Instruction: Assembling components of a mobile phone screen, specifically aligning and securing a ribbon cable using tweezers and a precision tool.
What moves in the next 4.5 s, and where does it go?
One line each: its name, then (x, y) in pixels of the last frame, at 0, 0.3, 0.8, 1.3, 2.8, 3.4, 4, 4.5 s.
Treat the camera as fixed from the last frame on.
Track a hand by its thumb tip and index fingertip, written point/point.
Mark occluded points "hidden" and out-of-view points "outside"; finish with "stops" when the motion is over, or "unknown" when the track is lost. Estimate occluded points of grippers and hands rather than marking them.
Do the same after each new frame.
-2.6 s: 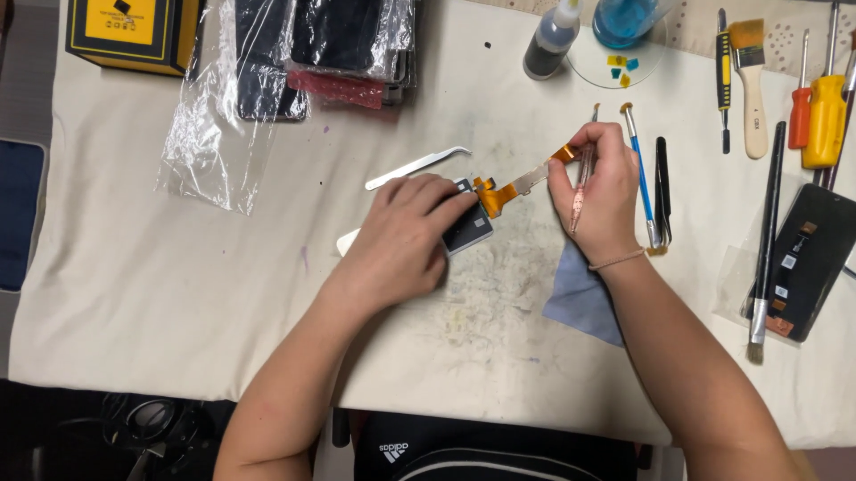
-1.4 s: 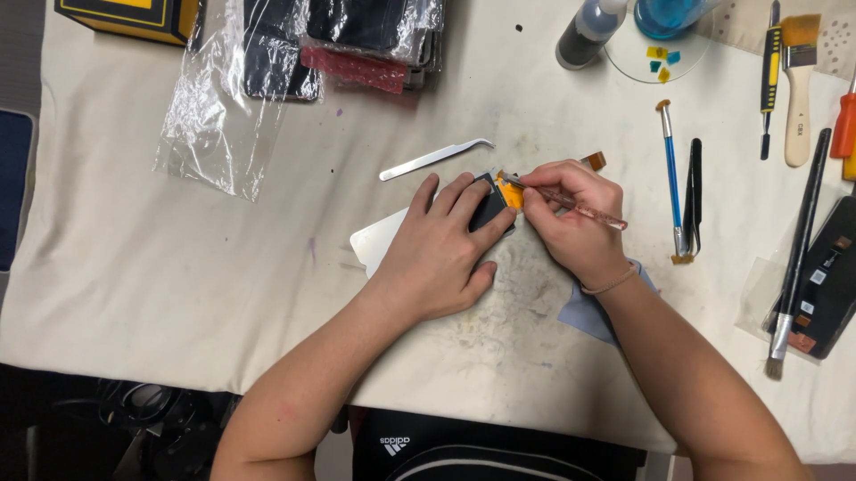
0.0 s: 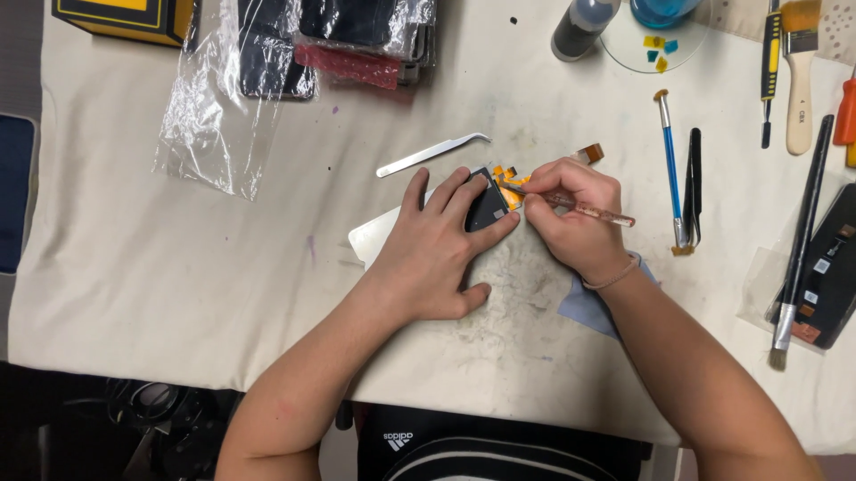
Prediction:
small brush with clear pink handle: (567, 203) (570, 204) (575, 206) (580, 211) (582, 205) (584, 202) (598, 198) (606, 196)
left hand: (480, 289)/(516, 218) (477, 289)/(516, 221) (476, 287)/(516, 220) (474, 287)/(516, 220) (486, 274)/(513, 200) (483, 275)/(511, 201) (482, 275)/(510, 201) (493, 270)/(515, 202)
right hand: (533, 192)/(528, 184) (530, 192)/(526, 187) (537, 195)/(529, 190) (542, 200)/(532, 197) (551, 191)/(541, 187) (547, 190)/(539, 184) (559, 189)/(552, 184) (572, 185)/(563, 182)

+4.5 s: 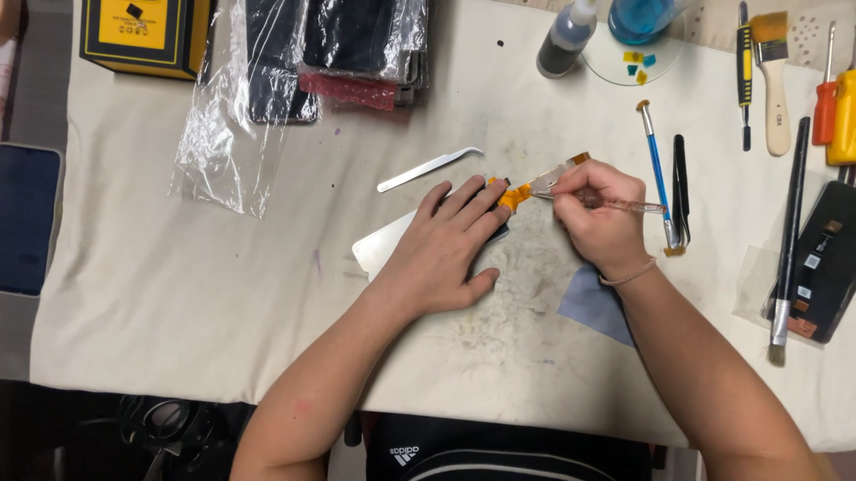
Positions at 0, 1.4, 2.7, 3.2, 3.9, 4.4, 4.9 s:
small brush with clear pink handle: (597, 202) (611, 201) (640, 194) (627, 196) (634, 187) (649, 185) (650, 186)
left hand: (492, 276)/(510, 211) (511, 257)/(538, 194) (505, 262)/(549, 190) (504, 263)/(547, 192) (504, 263)/(547, 192) (504, 263)/(548, 192) (545, 242)/(581, 166)
right hand: (564, 193)/(555, 190) (576, 191)/(571, 188) (604, 185)/(598, 178) (594, 186)/(587, 178) (604, 177)/(599, 170) (618, 170)/(613, 163) (619, 171)/(616, 167)

